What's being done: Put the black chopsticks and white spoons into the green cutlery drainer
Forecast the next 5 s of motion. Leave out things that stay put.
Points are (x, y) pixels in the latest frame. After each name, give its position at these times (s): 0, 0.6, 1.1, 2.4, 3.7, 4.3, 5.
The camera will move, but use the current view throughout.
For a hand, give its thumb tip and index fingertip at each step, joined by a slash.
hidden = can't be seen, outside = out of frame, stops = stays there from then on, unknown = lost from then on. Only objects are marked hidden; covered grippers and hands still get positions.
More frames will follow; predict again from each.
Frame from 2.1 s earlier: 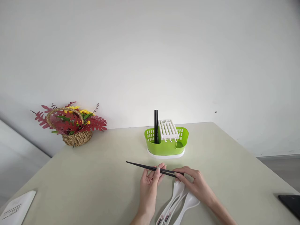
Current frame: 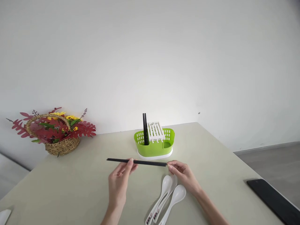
black chopsticks: (138, 162) (110, 131) (136, 129) (143, 129) stops
white plastic spoon: (160, 198) (160, 198) (160, 198) (160, 198) (154, 212) (158, 202) (139, 202)
left hand: (131, 160)/(132, 160) (113, 131)/(113, 131) (142, 128)/(138, 132) (151, 166)/(151, 166) (162, 191)/(162, 188) (161, 207)/(161, 199) (143, 179)/(146, 185)
right hand: (169, 166)/(166, 167) (171, 162)/(168, 165) (170, 162)/(168, 165) (171, 160)/(169, 163) stops

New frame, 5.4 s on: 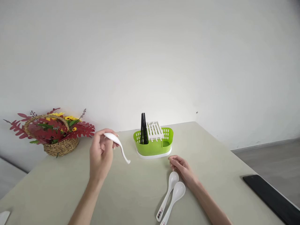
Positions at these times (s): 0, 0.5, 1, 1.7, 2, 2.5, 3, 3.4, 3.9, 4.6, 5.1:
white plastic spoon: (120, 144) (134, 130) (135, 137) (135, 138) (134, 136) (138, 133) stops
white plastic spoon: (172, 202) (172, 202) (172, 202) (172, 202) (172, 202) (172, 202) (172, 202) (175, 196) (180, 199) (181, 212) (178, 212)
left hand: (114, 137)/(113, 134) (129, 127)/(130, 125) (132, 134)/(135, 133) (132, 135)/(133, 132) (128, 137)/(129, 130) (127, 137)/(125, 136) (174, 188)/(173, 181) (186, 205)/(179, 182) (186, 205)/(185, 187) (195, 207)/(189, 201) (192, 198)/(189, 200)

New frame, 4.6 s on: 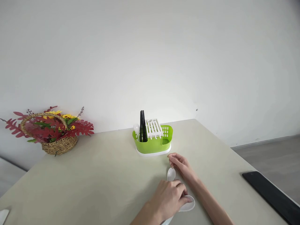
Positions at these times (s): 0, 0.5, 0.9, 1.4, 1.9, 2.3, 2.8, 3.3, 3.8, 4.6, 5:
white plastic spoon: (181, 209) (178, 209) (165, 176) (121, 131) (133, 133) (133, 135) (134, 137) (134, 136) stops
white plastic spoon: (171, 177) (171, 177) (171, 177) (171, 177) (171, 177) (171, 177) (171, 177) (171, 177) (171, 177) (172, 182) (161, 195)
left hand: (194, 204)/(188, 199) (191, 195)/(189, 198) (163, 161)/(167, 162) (117, 131)/(111, 128) (130, 130)/(130, 129) (133, 132)/(133, 131) (131, 134)/(132, 131) (129, 132)/(124, 132) (160, 157)/(160, 153) (176, 181)/(173, 174) (174, 187)/(171, 176)
right hand: (170, 156)/(168, 159) (170, 156)/(168, 159) (170, 156)/(169, 159) (170, 156)/(168, 160) (170, 156)/(168, 159) (170, 156)/(168, 159) (170, 156)/(168, 159) (170, 157)/(168, 160) (170, 157)/(168, 159) (176, 152)/(175, 155) (175, 153)/(174, 155)

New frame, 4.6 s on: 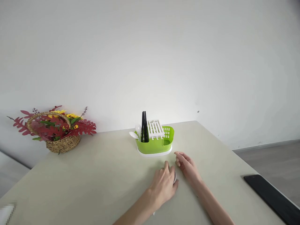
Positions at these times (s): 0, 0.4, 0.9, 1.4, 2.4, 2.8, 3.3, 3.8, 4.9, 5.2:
white plastic spoon: (172, 182) (162, 195) (156, 183) (132, 137) (140, 139) (141, 140) (169, 128) stops
left hand: (177, 182)/(174, 175) (174, 188)/(171, 177) (165, 172)/(163, 165) (132, 135)/(126, 131) (145, 139)/(142, 136) (146, 141)/(142, 136) (132, 144)/(131, 140) (124, 150)/(126, 154) (131, 153)/(133, 156) (132, 153)/(134, 157)
right hand: (177, 153)/(175, 156) (176, 154)/(175, 156) (176, 153)/(175, 156) (176, 154)/(175, 157) (175, 153)/(174, 157) (175, 154)/(174, 157) (175, 154)/(174, 157) (172, 157)/(170, 160) (166, 157)/(168, 143) (170, 154)/(173, 141)

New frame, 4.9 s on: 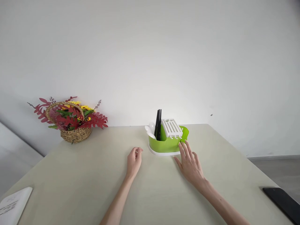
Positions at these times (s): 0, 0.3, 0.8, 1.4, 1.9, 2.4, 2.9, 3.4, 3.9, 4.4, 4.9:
green cutlery drainer: (168, 139) (172, 137) (184, 135) (195, 133) stops
left hand: (141, 148)/(143, 152) (142, 149)/(143, 153) (141, 150)/(143, 154) (141, 151)/(142, 155) (142, 151)/(142, 156) (144, 161)/(141, 164) (146, 168)/(145, 169) (148, 167)/(147, 171) stops
right hand: (177, 156)/(180, 143) (181, 153)/(185, 141) (193, 151)/(199, 138) (203, 149)/(211, 137) (194, 158)/(193, 148) (161, 162)/(157, 163) (159, 161)/(161, 168) (159, 164)/(162, 170) stops

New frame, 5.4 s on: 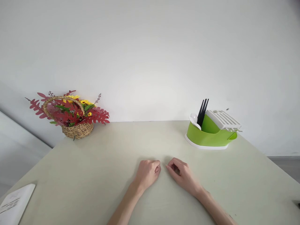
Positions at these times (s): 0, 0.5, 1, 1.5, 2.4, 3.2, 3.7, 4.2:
right hand: (167, 165)/(171, 172) (168, 166)/(171, 172) (167, 165)/(171, 172) (168, 166)/(171, 172) (168, 165)/(171, 172) (169, 162)/(172, 169) (207, 148)/(216, 142) (223, 147)/(229, 135)

